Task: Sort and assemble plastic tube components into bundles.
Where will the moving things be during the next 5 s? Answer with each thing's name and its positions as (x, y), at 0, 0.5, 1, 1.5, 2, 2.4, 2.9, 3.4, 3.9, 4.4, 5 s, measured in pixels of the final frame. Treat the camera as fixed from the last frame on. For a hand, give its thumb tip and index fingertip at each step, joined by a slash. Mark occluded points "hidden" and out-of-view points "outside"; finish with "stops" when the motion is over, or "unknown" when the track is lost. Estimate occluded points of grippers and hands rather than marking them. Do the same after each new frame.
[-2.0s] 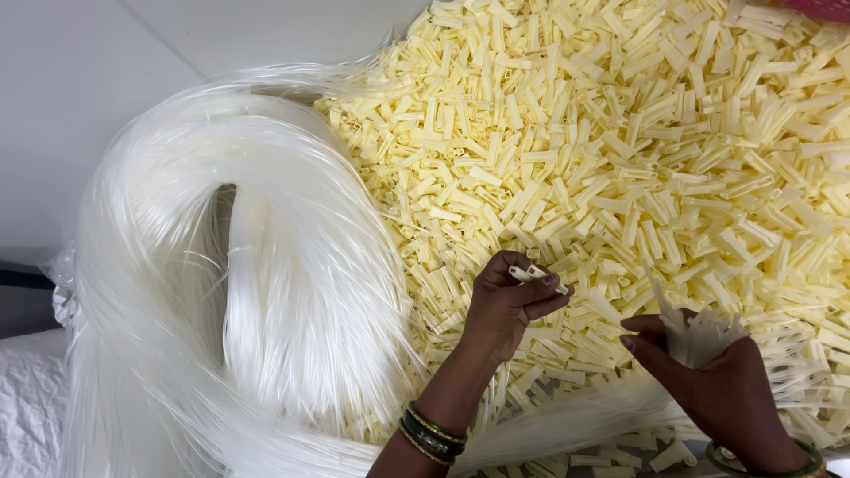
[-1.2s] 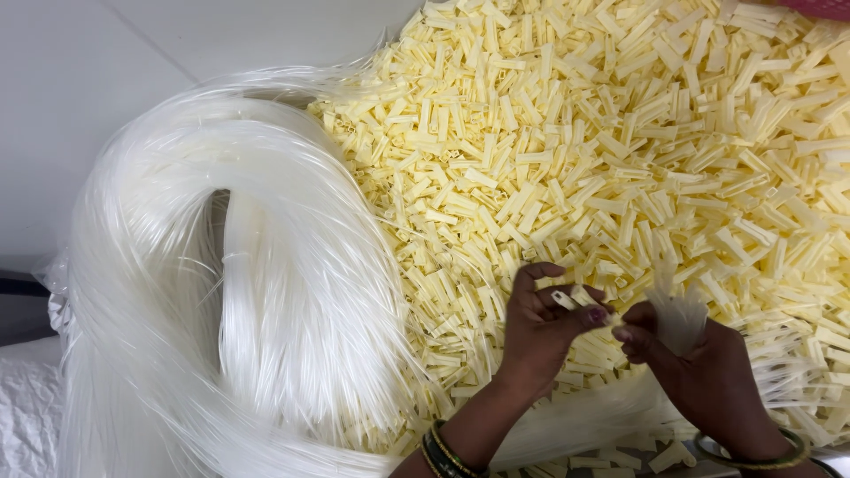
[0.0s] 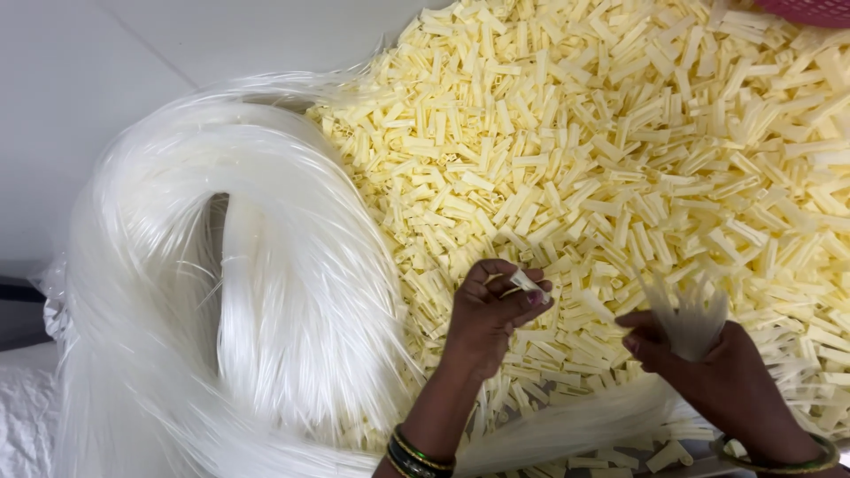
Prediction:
bundle of translucent tubes: (691, 335) (708, 365) (671, 325) (712, 304) (700, 356) (698, 358) (701, 315) (708, 303) (703, 320) (700, 338) (699, 354)
yellow plastic clamp: (530, 285) (528, 282) (594, 330) hidden hidden hidden hidden hidden hidden hidden hidden
left hand: (532, 294)/(515, 268) (520, 279)/(507, 281) (566, 335)/(559, 261) (532, 340)/(546, 320) (548, 304)/(530, 291) (553, 303)/(539, 296) (524, 349)/(529, 278) (536, 300)/(552, 282) (546, 323)/(559, 293) (562, 310)/(552, 294) (553, 294)/(538, 285)
right hand: (632, 337)/(628, 322) (631, 355)/(638, 348) (632, 322)/(633, 316) (675, 309)/(668, 293) (637, 362)/(638, 350) (637, 360)/(636, 352) (641, 317)/(637, 316) (668, 308)/(660, 293) (651, 336)/(644, 311) (645, 351)/(641, 332) (638, 356)/(633, 349)

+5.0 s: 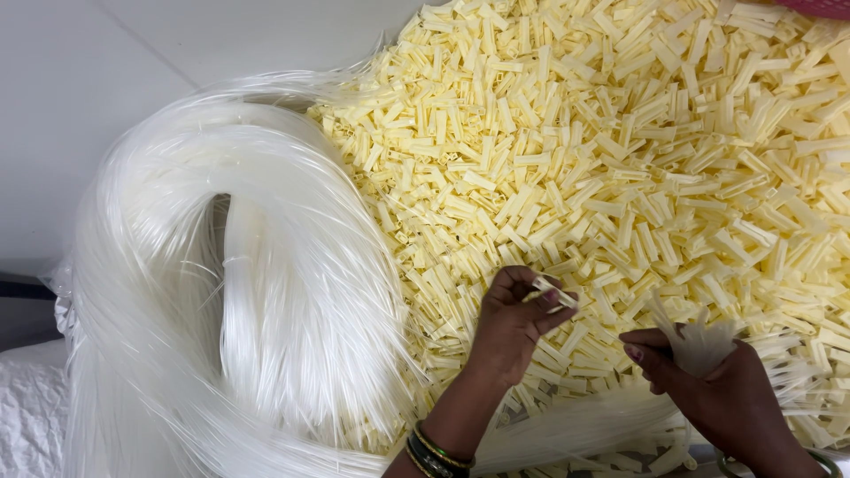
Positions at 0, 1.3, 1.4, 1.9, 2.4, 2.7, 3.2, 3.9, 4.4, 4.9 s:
bundle of translucent tubes: (699, 352) (723, 317) (717, 322) (669, 316) (702, 354) (696, 363) (660, 313) (703, 300) (720, 331) (717, 360)
yellow plastic clamp: hidden hidden hidden hidden (536, 282) (539, 285) (584, 324) hidden hidden hidden
yellow plastic clamp: hidden hidden hidden hidden hidden hidden hidden hidden (517, 281) (535, 279)
left hand: (552, 292)/(538, 282) (522, 292)/(528, 278) (521, 288)/(524, 276) (594, 339)/(599, 307) (535, 278)/(521, 274) (535, 278)/(521, 276) (560, 332)/(559, 259) (533, 295)/(523, 289) (513, 301)/(518, 275) (531, 277)/(517, 271)
right hand: (638, 354)/(633, 347) (674, 317)/(666, 295) (668, 323)/(659, 302) (623, 329)/(617, 314) (629, 349)/(638, 338) (623, 355)/(632, 347) (625, 311)/(626, 307) (657, 317)/(650, 297) (656, 338)/(653, 329) (641, 346)/(647, 335)

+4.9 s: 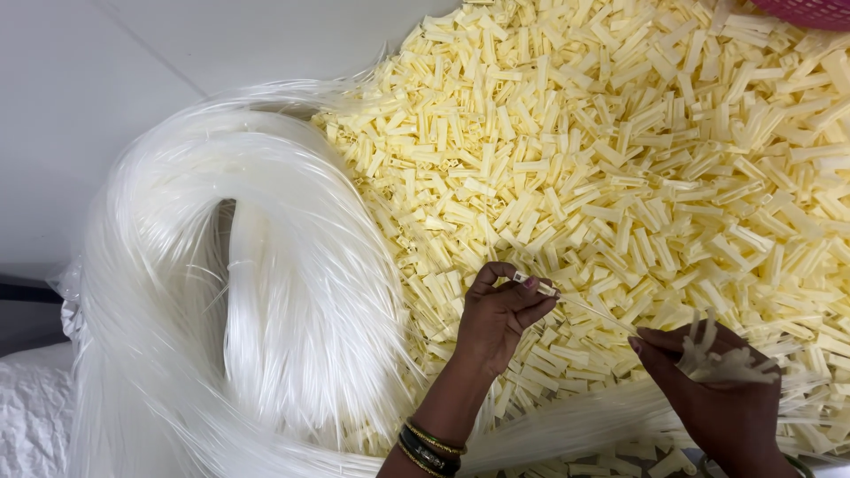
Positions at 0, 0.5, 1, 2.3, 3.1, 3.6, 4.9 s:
bundle of translucent tubes: (717, 364) (683, 342) (708, 291) (682, 351) (684, 297) (712, 301) (716, 377)
yellow plastic clamp: (535, 284) (591, 314) hidden hidden hidden hidden hidden
left hand: (531, 282)/(517, 275) (595, 325)/(558, 264) (463, 275)/(461, 234) (537, 285)/(525, 249) (515, 329)/(511, 250) (556, 254)/(548, 248) (540, 276)/(528, 274)
right hand: (641, 350)/(647, 339) (619, 343)/(628, 328) (668, 293)/(664, 279) (618, 344)/(622, 334) (631, 304)/(627, 301) (667, 307)/(662, 291) (643, 356)/(649, 346)

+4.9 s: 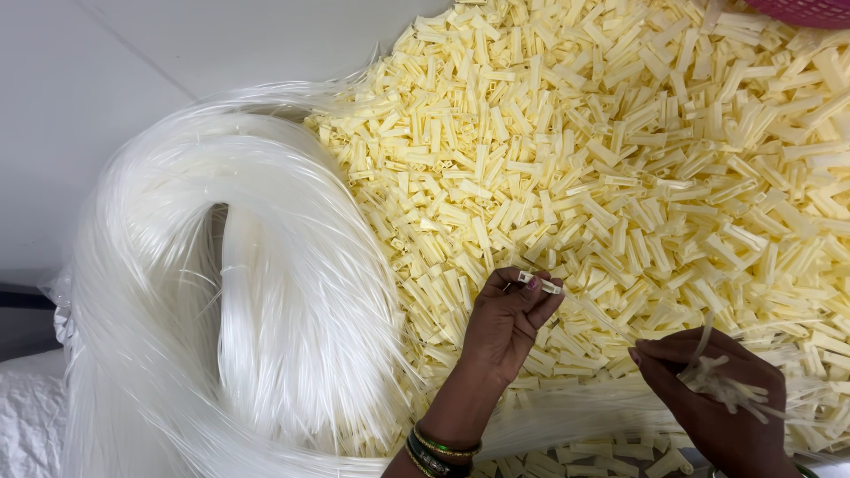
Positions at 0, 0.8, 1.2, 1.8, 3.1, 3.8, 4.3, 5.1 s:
bundle of translucent tubes: (712, 380) (719, 307) (713, 319) (699, 364) (683, 353) (700, 345) (712, 298) (702, 349)
yellow plastic clamp: hidden hidden hidden (539, 291) (568, 310) (591, 332) hidden hidden
left hand: (534, 281)/(522, 279) (449, 302)/(452, 245) (520, 295)/(532, 276) (535, 290)/(523, 282) (567, 314)/(546, 301) (593, 348)/(576, 280) (481, 294)/(475, 266) (539, 331)/(532, 312)
right hand: (639, 360)/(644, 349) (669, 300)/(663, 300) (663, 323)/(658, 303) (628, 355)/(629, 342) (622, 348)/(621, 333) (624, 352)/(623, 331) (671, 301)/(667, 291) (642, 357)/(643, 342)

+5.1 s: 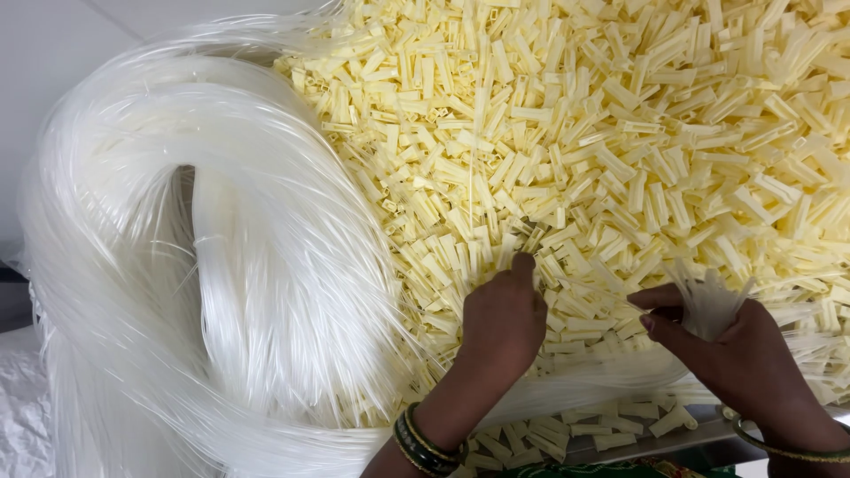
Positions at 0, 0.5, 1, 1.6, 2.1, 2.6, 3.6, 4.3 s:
bundle of translucent tubes: (709, 311) (710, 360) (679, 351) (673, 322) (646, 325) (658, 285) (718, 256) (695, 326)
yellow plastic clamp: hidden (530, 275) (538, 275) (561, 289) (554, 288) (573, 302) hidden hidden
left hand: (537, 296)/(529, 277) (528, 272)/(513, 266) (535, 273)/(518, 268) (563, 288)/(540, 280) (557, 290)/(535, 281) (538, 309)/(522, 234) (535, 280)/(526, 260) (544, 269)/(531, 254)
right hand: (645, 321)/(646, 305) (636, 341)/(641, 327) (629, 344)/(642, 326) (638, 332)/(623, 302) (608, 334)/(619, 299) (630, 290)/(625, 279) (670, 268)/(663, 253) (636, 326)/(635, 309)

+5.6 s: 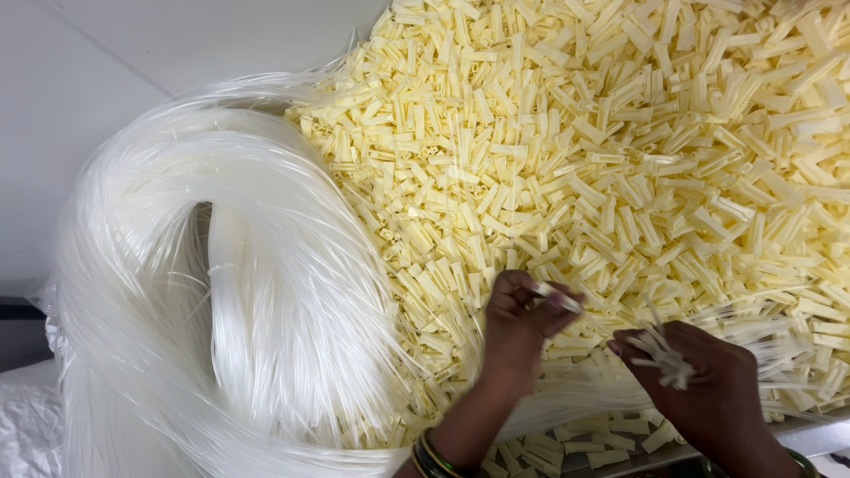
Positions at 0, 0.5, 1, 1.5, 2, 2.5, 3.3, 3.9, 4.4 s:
bundle of translucent tubes: (667, 361) (696, 327) (705, 285) (709, 285) (685, 309) (668, 318) (661, 319) (697, 292) (697, 297)
yellow plastic clamp: hidden hidden hidden hidden (506, 281) (532, 283) (567, 297) (500, 290) hidden
left hand: (554, 292)/(536, 286) (558, 293)/(535, 275) (489, 313)/(490, 271) (522, 260)/(530, 249) (522, 281)/(526, 266) (528, 283)/(515, 276) (568, 299)/(547, 287) (495, 320)/(490, 264) (536, 270)/(550, 252)
right hand: (625, 358)/(627, 333) (629, 336)/(628, 322) (636, 291)/(633, 287) (671, 287)/(657, 278) (634, 312)/(630, 296) (619, 335)/(618, 314) (614, 327)/(613, 320) (631, 298)/(627, 297) (650, 301)/(646, 287)

